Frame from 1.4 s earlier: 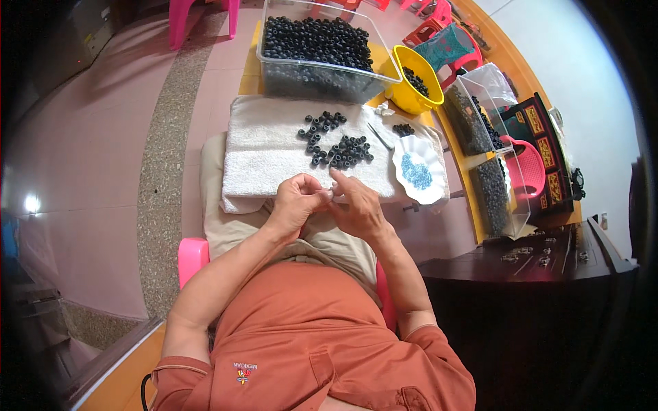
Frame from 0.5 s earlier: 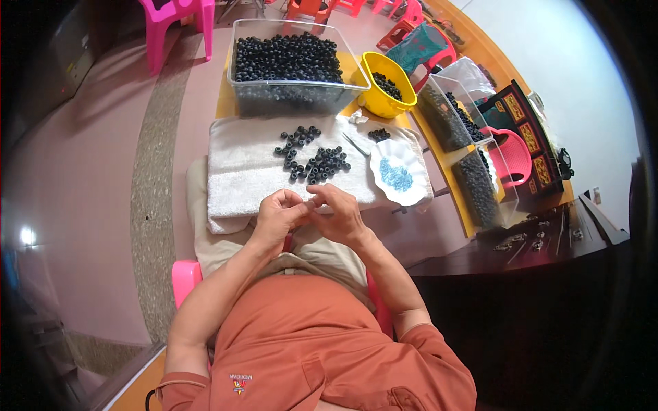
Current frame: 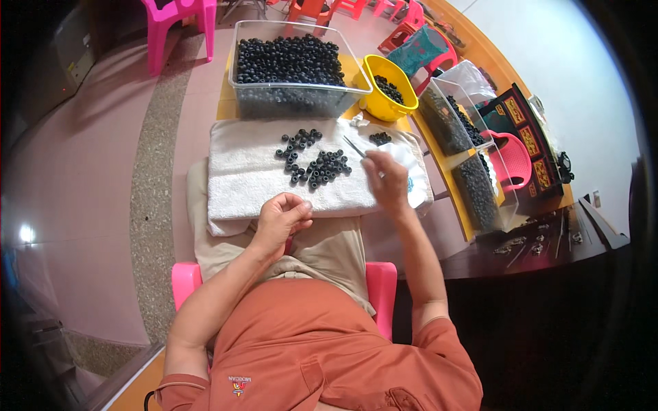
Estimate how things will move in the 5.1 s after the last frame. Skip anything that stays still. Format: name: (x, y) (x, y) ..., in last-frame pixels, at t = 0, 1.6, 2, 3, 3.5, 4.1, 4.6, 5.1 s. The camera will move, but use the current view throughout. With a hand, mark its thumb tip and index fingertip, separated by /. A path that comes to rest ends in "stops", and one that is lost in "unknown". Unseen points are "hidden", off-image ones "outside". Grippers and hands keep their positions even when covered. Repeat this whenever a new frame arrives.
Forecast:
left hand: (308, 204)/(304, 205) (306, 203)/(303, 203) (305, 201)/(302, 203) (306, 201)/(302, 201) (304, 200)/(302, 201) (304, 200)/(301, 200) (303, 192)/(305, 190) (303, 200)/(306, 200)
right hand: (365, 161)/(368, 153) (327, 151)/(322, 143) (318, 152)/(314, 146) (321, 146)/(318, 142) (310, 136)/(308, 130) (310, 144)/(308, 140) (311, 195)/(309, 190) (317, 210)/(316, 203)

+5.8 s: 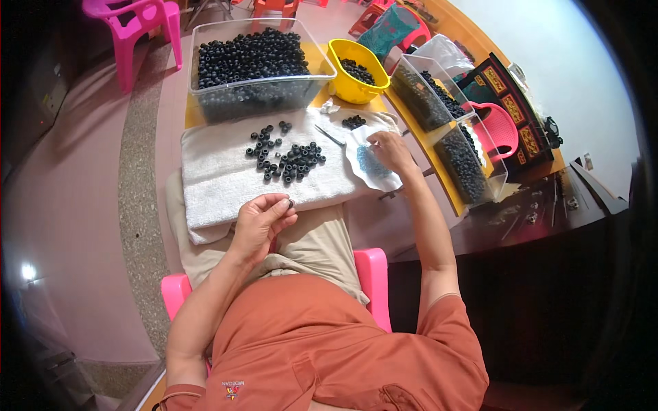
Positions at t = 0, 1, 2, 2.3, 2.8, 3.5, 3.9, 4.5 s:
black bead: (291, 203) (292, 203) (304, 212) (306, 214) (298, 205) (295, 205) stops
left hand: (284, 202)/(287, 199) (285, 202)/(288, 199) (298, 211)/(301, 209) (299, 214)/(302, 213) (291, 206)/(293, 204) (289, 204)/(290, 202) (285, 201)/(284, 199) (284, 199)/(282, 198)
right hand: (376, 146)/(372, 141) (378, 146)/(371, 142) (310, 212)/(307, 209) (311, 215)/(309, 212) (302, 212)/(301, 206) (302, 210)/(300, 203) (290, 158)/(288, 155) (284, 151)/(283, 150)

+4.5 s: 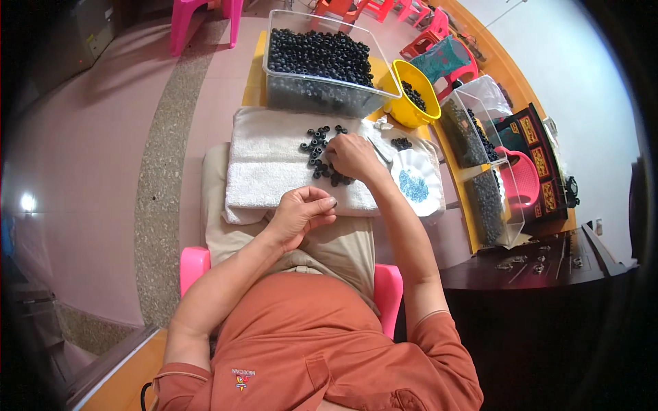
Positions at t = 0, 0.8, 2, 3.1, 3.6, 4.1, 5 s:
right hand: (334, 154)/(332, 152) (348, 164)/(344, 160) (347, 181)/(347, 176) (340, 199)/(337, 196) (338, 201)/(335, 195) (335, 199)/(333, 183) (328, 202)/(334, 180)

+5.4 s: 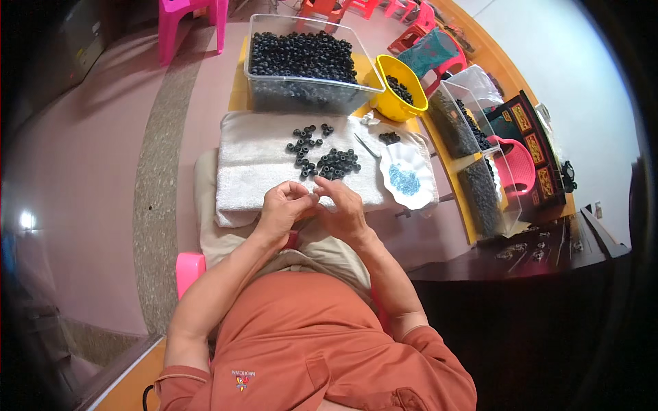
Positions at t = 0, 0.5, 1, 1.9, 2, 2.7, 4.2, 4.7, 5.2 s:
left hand: (312, 196)/(307, 194) (314, 196)/(309, 195) (315, 196)/(311, 198) (316, 197)/(313, 198) (316, 197)/(313, 198) (315, 196)/(313, 197) (322, 205)/(320, 199) stops
right hand: (315, 202)/(318, 179) (318, 203)/(319, 182) (419, 96)/(422, 89) (348, 148)/(348, 141) (346, 149)/(345, 142) (335, 160)/(329, 154) (321, 216)/(325, 197) (321, 208)/(326, 195) (406, 164)/(402, 159)

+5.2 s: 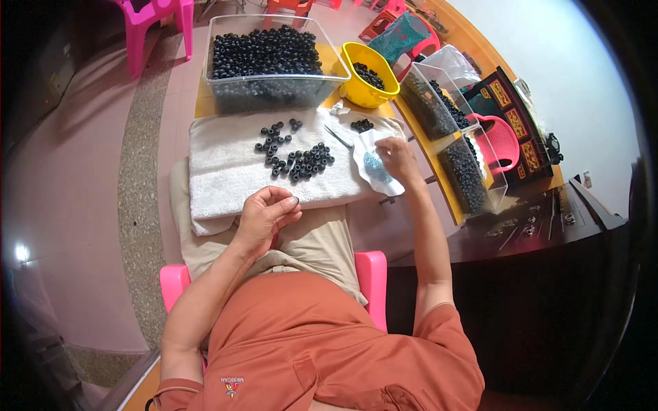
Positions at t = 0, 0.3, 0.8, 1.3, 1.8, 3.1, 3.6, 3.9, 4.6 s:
black bead: (297, 200) (298, 201) (299, 202) (299, 202) (299, 203) (299, 202) (307, 207) stops
left hand: (293, 199)/(291, 198) (292, 200)/(291, 199) (294, 201)/(292, 200) (294, 202)/(292, 201) (294, 201)/(292, 201) (294, 201)/(293, 200) (301, 207)/(301, 204) stops
right hand: (381, 151)/(377, 146) (383, 153)/(378, 146) (380, 152)/(375, 150) (381, 150)/(375, 148) (386, 154)/(381, 149) (384, 152)/(381, 150) (314, 210)/(313, 207) (311, 209)/(310, 207) (310, 213)/(309, 212)

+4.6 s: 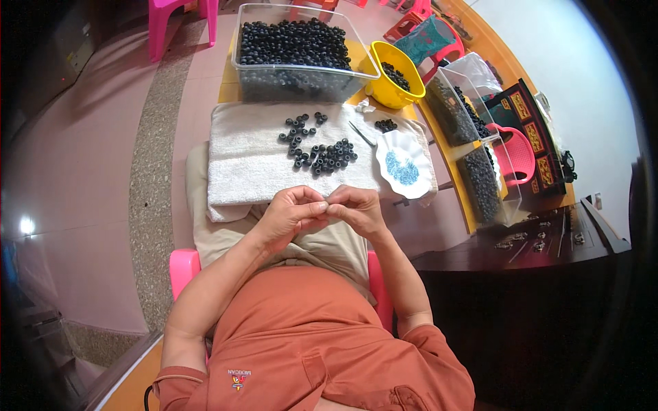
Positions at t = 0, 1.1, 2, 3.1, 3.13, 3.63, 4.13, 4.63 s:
black bead: (327, 203) (324, 197) (317, 192) stops
left hand: (322, 204)/(323, 202) (318, 197)/(319, 197) (311, 189)/(311, 187) stops
right hand: (330, 208)/(329, 207) (326, 204)/(325, 198) (331, 173)/(332, 165) (307, 161)/(304, 160) (307, 161)/(304, 160) (310, 163)/(304, 161) (322, 159)/(318, 153) (327, 167)/(320, 161)

